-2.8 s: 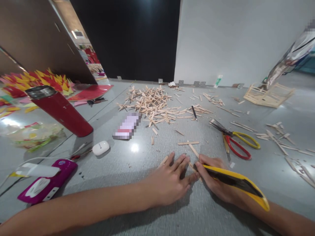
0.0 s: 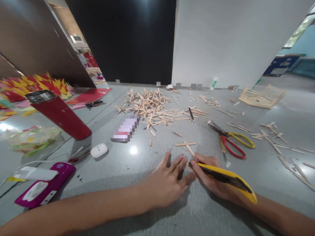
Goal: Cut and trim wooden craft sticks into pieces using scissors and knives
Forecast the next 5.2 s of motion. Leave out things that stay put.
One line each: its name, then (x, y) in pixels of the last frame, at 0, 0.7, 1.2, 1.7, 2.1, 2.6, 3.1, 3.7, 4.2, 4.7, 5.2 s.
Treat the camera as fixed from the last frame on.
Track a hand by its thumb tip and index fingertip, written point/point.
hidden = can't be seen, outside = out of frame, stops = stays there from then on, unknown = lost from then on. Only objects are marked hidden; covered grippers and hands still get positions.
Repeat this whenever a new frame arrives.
yellow and black utility knife: (227, 178) (228, 181) (231, 182) (232, 175) (229, 174) (227, 171) (226, 180) (229, 179) (227, 170) (226, 171) (226, 175)
left hand: (187, 186)/(195, 172) (187, 186)/(194, 172) (186, 188)/(196, 171) (185, 187)/(196, 169) (185, 188)/(194, 170) (186, 188)/(194, 170) (184, 185)/(195, 170) (180, 184)/(195, 170) (182, 185)/(196, 171) stops

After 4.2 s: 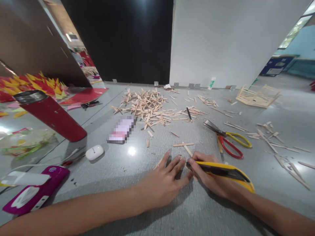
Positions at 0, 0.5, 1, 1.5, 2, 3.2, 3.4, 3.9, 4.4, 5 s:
yellow and black utility knife: (224, 170) (224, 171) (223, 176) (226, 176) (228, 176) (223, 171) (223, 171) (222, 170) (222, 170) (225, 178)

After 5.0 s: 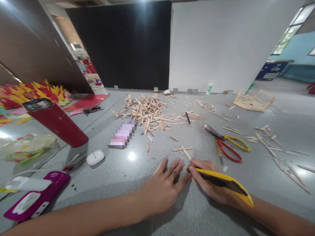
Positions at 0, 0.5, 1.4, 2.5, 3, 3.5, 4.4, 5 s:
yellow and black utility knife: (224, 182) (225, 186) (224, 177) (221, 174) (220, 175) (221, 177) (224, 180) (226, 178)
left hand: (178, 191)/(190, 173) (180, 190)/(191, 172) (180, 193)/(193, 174) (180, 192)/(194, 178) (180, 193)/(193, 176) (180, 192)/(191, 173) stops

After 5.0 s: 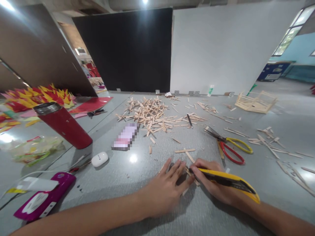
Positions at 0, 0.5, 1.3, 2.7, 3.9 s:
yellow and black utility knife: (228, 180) (230, 180) (225, 172) (223, 176) (225, 182)
left hand: (182, 192)/(194, 175) (181, 190)/(190, 169) (181, 192)/(194, 177) (179, 195)/(193, 180) (178, 191)/(184, 177)
right hand: (191, 168)/(196, 179) (193, 165)/(192, 171) (193, 168)/(195, 175) (190, 170)/(189, 175) (192, 167)/(189, 172)

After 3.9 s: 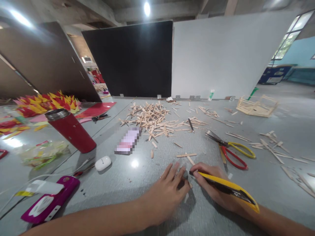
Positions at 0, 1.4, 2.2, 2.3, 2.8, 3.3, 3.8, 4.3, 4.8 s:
yellow and black utility knife: (227, 187) (229, 182) (230, 189) (230, 188) (232, 190) (232, 190) (237, 191) (235, 215) (238, 214)
wooden craft stick: (190, 177) (194, 184) (195, 185) (195, 185) (196, 185) (195, 184) (195, 178) (191, 184) (187, 188)
left hand: (180, 196)/(186, 182) (180, 202)/(197, 188) (181, 202)/(196, 186) (181, 202)/(196, 187) (183, 201)/(196, 187) (182, 202)/(196, 186) (180, 192)/(187, 174) (196, 195)/(191, 177) (198, 194)/(190, 196)
right hand: (193, 172)/(191, 177) (194, 173)/(199, 184) (193, 174)/(202, 186) (194, 174)/(202, 186) (195, 176)/(203, 188) (194, 176)/(202, 188) (198, 171)/(203, 185) (198, 188)/(193, 187) (197, 192)/(191, 191)

